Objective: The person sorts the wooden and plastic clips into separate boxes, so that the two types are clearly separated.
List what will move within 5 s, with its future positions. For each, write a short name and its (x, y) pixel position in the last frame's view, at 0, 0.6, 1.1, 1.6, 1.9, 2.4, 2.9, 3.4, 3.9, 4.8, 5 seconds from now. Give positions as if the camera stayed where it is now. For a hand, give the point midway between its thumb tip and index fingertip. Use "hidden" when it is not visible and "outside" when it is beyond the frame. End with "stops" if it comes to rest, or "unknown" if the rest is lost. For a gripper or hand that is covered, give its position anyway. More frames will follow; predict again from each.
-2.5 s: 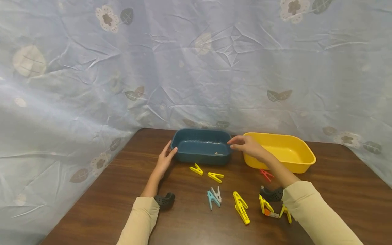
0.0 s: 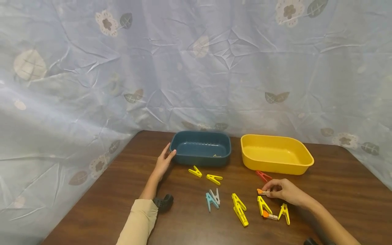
small wooden clip with orange decoration: (262, 192) (262, 190) (261, 187) (253, 176) (247, 170) (237, 161) (228, 152) (221, 146) (214, 148) stops
right hand: (264, 192) (264, 190) (262, 188) (254, 177) (247, 171) (238, 161) (229, 153) (222, 147) (215, 149) stops

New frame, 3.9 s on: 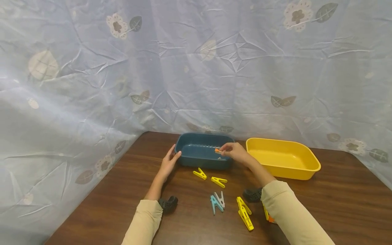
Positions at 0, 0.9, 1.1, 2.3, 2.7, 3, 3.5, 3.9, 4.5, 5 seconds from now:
right hand: (220, 152) (220, 153) (220, 153) (247, 165) (271, 194) (278, 210) (275, 220) (276, 220) (276, 219) (275, 216)

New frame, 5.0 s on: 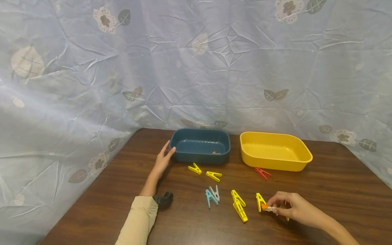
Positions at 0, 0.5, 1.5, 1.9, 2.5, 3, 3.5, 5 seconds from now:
small wooden clip with orange decoration: (268, 208) (267, 202) (250, 177) (244, 171) (234, 161) (228, 152) (223, 147) (217, 148)
right hand: (268, 207) (267, 201) (250, 177) (243, 171) (233, 161) (228, 153) (223, 147) (219, 149)

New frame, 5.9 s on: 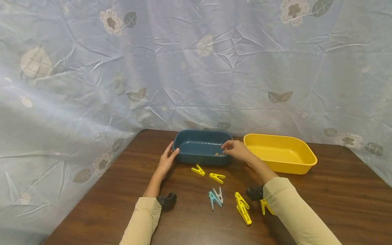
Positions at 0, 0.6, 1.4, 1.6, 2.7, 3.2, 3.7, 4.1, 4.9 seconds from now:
yellow plastic clip: (198, 170) (198, 170) (198, 170) (198, 170) (200, 171) (202, 172) (204, 173) (206, 168) (233, 150)
left hand: (175, 145) (175, 145) (176, 145) (175, 145) (195, 164) (199, 171) (200, 172) (202, 167) (229, 149)
right hand: (222, 150) (231, 144) (302, 152) (310, 154) (310, 159) stops

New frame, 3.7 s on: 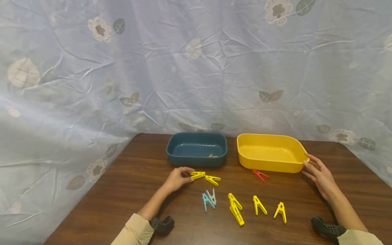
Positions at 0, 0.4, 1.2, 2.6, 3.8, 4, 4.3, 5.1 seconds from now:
yellow plastic clip: (198, 175) (199, 170) (225, 150) (253, 145) (253, 150) (251, 158) stops
left hand: (194, 174) (196, 169) (221, 150) (249, 146) (249, 150) (249, 149) (249, 148) (232, 153)

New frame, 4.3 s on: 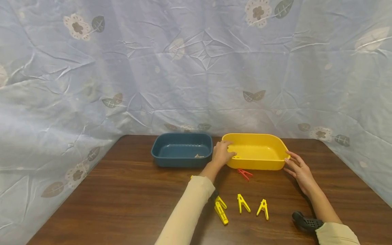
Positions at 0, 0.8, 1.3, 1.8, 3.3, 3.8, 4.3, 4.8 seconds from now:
yellow plastic clip: (195, 180) (195, 180) (195, 180) (198, 180) (201, 175) (206, 167) (216, 162) (227, 154)
left hand: (234, 147) (217, 152) (202, 169) (194, 174) (198, 174) (203, 166) (213, 159) (223, 153)

